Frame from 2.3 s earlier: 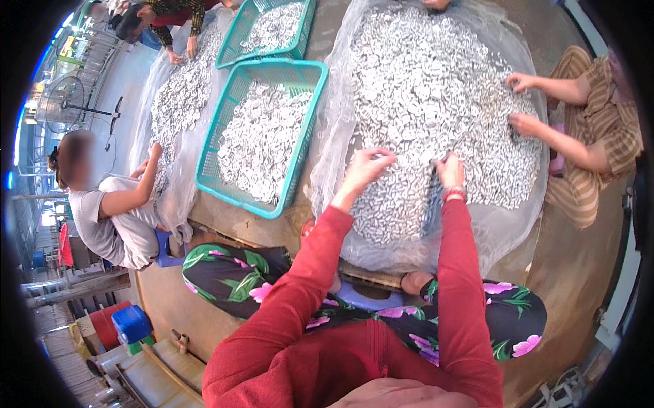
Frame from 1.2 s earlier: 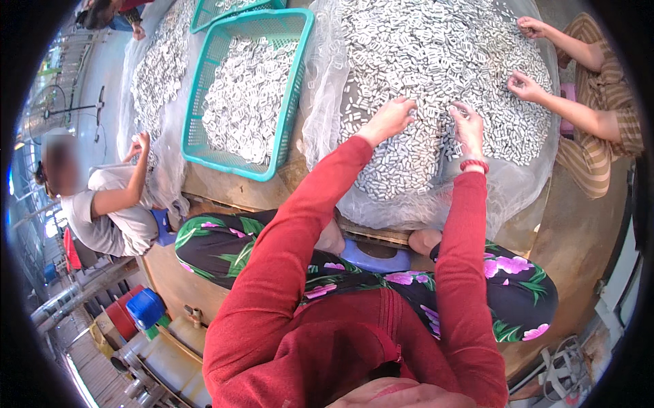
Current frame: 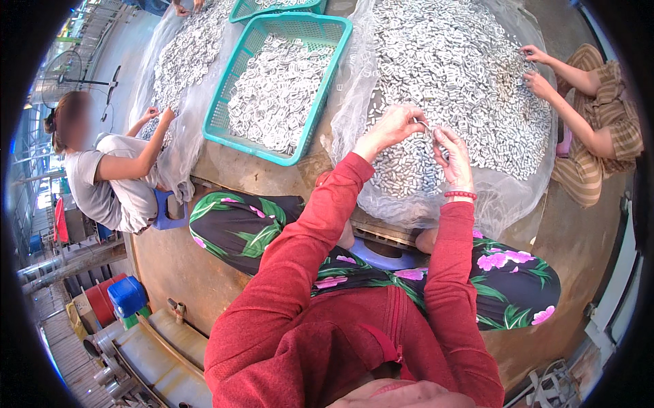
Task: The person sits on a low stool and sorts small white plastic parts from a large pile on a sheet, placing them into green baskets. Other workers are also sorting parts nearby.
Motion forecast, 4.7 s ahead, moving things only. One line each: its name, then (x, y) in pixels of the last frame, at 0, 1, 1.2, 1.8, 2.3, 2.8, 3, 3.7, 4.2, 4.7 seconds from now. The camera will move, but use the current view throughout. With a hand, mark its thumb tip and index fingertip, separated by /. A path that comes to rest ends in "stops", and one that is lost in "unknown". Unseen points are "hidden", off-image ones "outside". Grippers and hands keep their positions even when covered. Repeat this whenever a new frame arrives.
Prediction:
handful of white plastic buckles: (424, 125) (411, 131) (409, 124) hidden hidden hidden hidden hidden hidden hidden
handful of white plastic buckles: hidden hidden hidden hidden hidden hidden hidden (390, 137) (383, 141) (390, 166)
left hand: (424, 130)/(426, 122) (418, 124)/(420, 118) (400, 113)/(415, 110) (295, 59)/(316, 45) (404, 133)/(411, 124) (407, 130)/(408, 126) (390, 129)/(395, 117) (400, 146)/(396, 138) (383, 126)/(391, 130) (400, 174)/(390, 165)
right hand: (439, 132)/(435, 130) (445, 130)/(438, 135) (434, 118)/(432, 118) (466, 124)/(477, 112) (457, 148)/(477, 144) (421, 151)/(421, 140) (414, 158)/(413, 144) (423, 162)/(425, 156) (426, 153)/(428, 151) (432, 135)/(432, 130)

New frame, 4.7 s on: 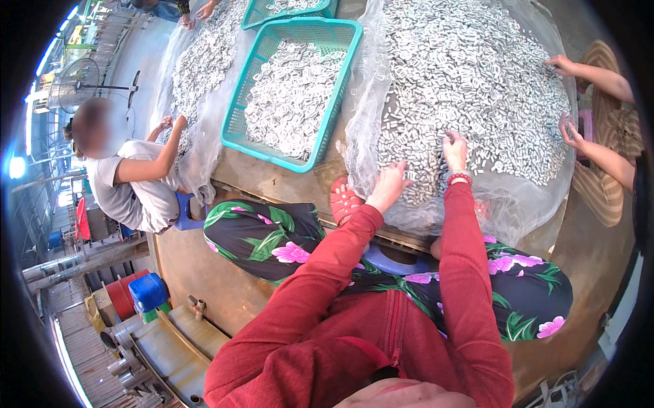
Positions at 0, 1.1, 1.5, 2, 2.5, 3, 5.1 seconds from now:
handful of white plastic buckles: (401, 171) (390, 134) (393, 130) (405, 136) (422, 124) (406, 143) (429, 118)
left hand: (411, 179)/(401, 171) (403, 140)/(393, 136) (402, 139)/(394, 131) (411, 134)/(415, 124) (423, 123)/(427, 116) (398, 129)/(409, 126) (439, 115)/(433, 117)
right hand: (442, 137)/(442, 132) (435, 144)/(443, 141) (444, 140)/(444, 138) (443, 140)/(440, 130) (439, 134)/(436, 132) (406, 141)/(403, 126) (445, 134)/(445, 125)

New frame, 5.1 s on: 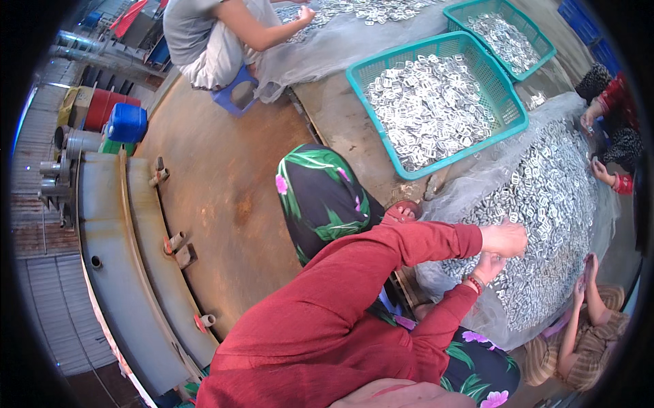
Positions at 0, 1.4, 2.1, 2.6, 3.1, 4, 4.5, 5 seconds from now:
handful of white plastic buckles: (514, 241) (424, 96) hidden hidden hidden hidden hidden hidden
handful of white plastic buckles: hidden hidden hidden hidden (490, 222) (495, 236) (495, 222) (516, 215)
left hand: (522, 247)/(516, 242) (425, 103)/(425, 101) (418, 101)/(419, 99) (495, 162)/(496, 160) (486, 228)/(492, 224) (490, 243)/(495, 237) (498, 230)/(492, 223) (525, 207)/(524, 209)
right hand: (498, 248)/(503, 241) (515, 256)/(517, 246) (496, 252)/(502, 251) (491, 267)/(489, 271) (485, 251)/(489, 253) (494, 257)/(498, 261) (518, 288)/(516, 284) (518, 245)/(522, 243)

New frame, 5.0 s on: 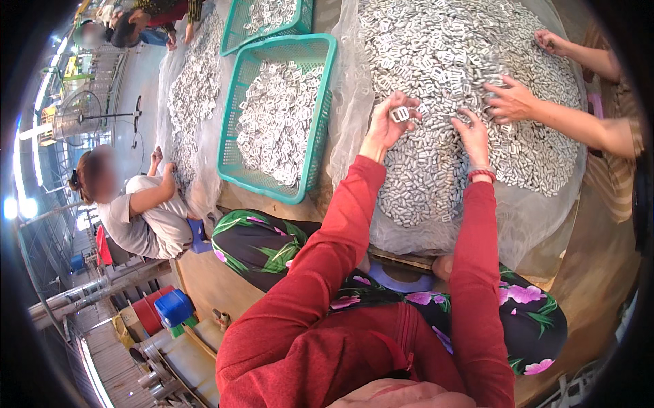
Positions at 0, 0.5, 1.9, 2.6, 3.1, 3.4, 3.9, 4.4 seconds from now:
handful of white plastic buckles: (402, 113) (408, 124) (393, 123) (418, 159) hidden hidden hidden hidden
handful of white plastic buckles: hidden hidden hidden hidden hidden hidden (426, 158) (473, 150)
left hand: (398, 98)/(402, 99) (419, 134)/(413, 124) (403, 131)/(397, 114) (395, 136)/(420, 139) (274, 105)/(297, 82) (413, 128)/(417, 114) (413, 161)/(417, 152) (396, 158)/(396, 139)
right hand: (453, 121)/(458, 113) (438, 156)/(442, 151) (430, 151)/(437, 145) (419, 146)/(414, 142) (459, 113)/(465, 97) (450, 139)/(456, 127) (426, 166)/(425, 155) (468, 156)/(467, 145)

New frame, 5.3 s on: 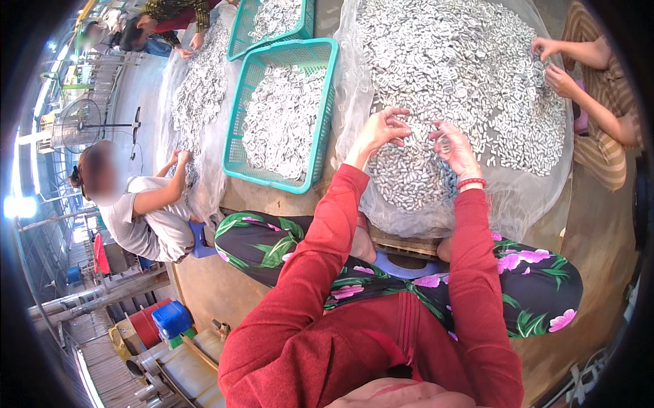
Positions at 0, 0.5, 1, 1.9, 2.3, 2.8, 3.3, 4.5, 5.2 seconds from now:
handful of white plastic buckles: (441, 143) (432, 139) (429, 129) (486, 150) (436, 149) (446, 138) (460, 123) (476, 158) (479, 141)
left hand: (409, 131)/(409, 117) (425, 137)/(414, 112) (416, 129)/(419, 118) (415, 150)/(409, 144) (419, 156)/(415, 145) (392, 99)/(400, 108) (414, 105)/(412, 99) (429, 155)/(428, 148) (426, 133)/(427, 136)
right hand: (445, 127)/(437, 126) (430, 124)/(427, 124) (430, 129)/(426, 126) (482, 140)/(483, 141) (431, 150)/(437, 148) (431, 140)/(441, 134) (463, 116)/(457, 113) (481, 147)/(473, 141) (482, 125)/(475, 122)

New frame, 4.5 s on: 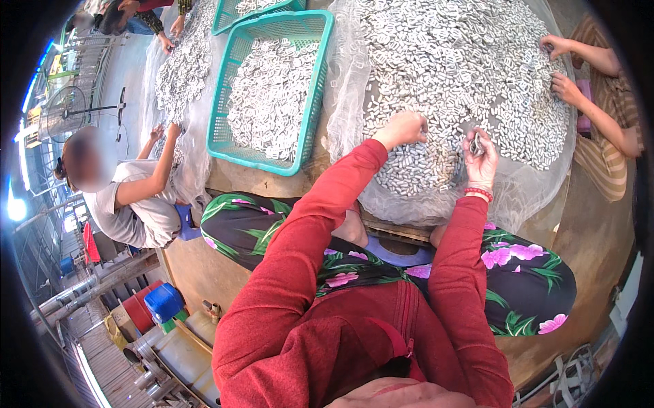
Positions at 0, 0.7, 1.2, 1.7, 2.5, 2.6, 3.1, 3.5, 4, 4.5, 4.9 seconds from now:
translucent white mesh sheet: (450, 104) (450, 104) (450, 104) (450, 104) (450, 104) (441, 87) (445, 85) (439, 85) (421, 71) (429, 73) (427, 71)
handful of white plastic buckles: (476, 146) (481, 129) (445, 114) (409, 124) hidden hidden hidden hidden hidden hidden hidden
left hand: (427, 137)/(426, 130) (426, 115)/(426, 119) (406, 110)/(408, 113) (395, 102)/(414, 102) (364, 83)/(364, 80) (360, 87)/(357, 78) (336, 87)/(329, 78) (349, 99)/(351, 94) (364, 140)/(353, 119) (362, 100)/(348, 95) (339, 82)/(329, 82)
right hand: (483, 135)/(474, 127) (485, 112)/(478, 109) (445, 96)/(439, 94) (415, 101)/(416, 89) (474, 110)/(469, 101) (455, 116)/(455, 106) (408, 128)/(410, 125) (431, 110)/(427, 104) (398, 99)/(399, 103) (412, 100)/(409, 106) (420, 101)/(414, 103)

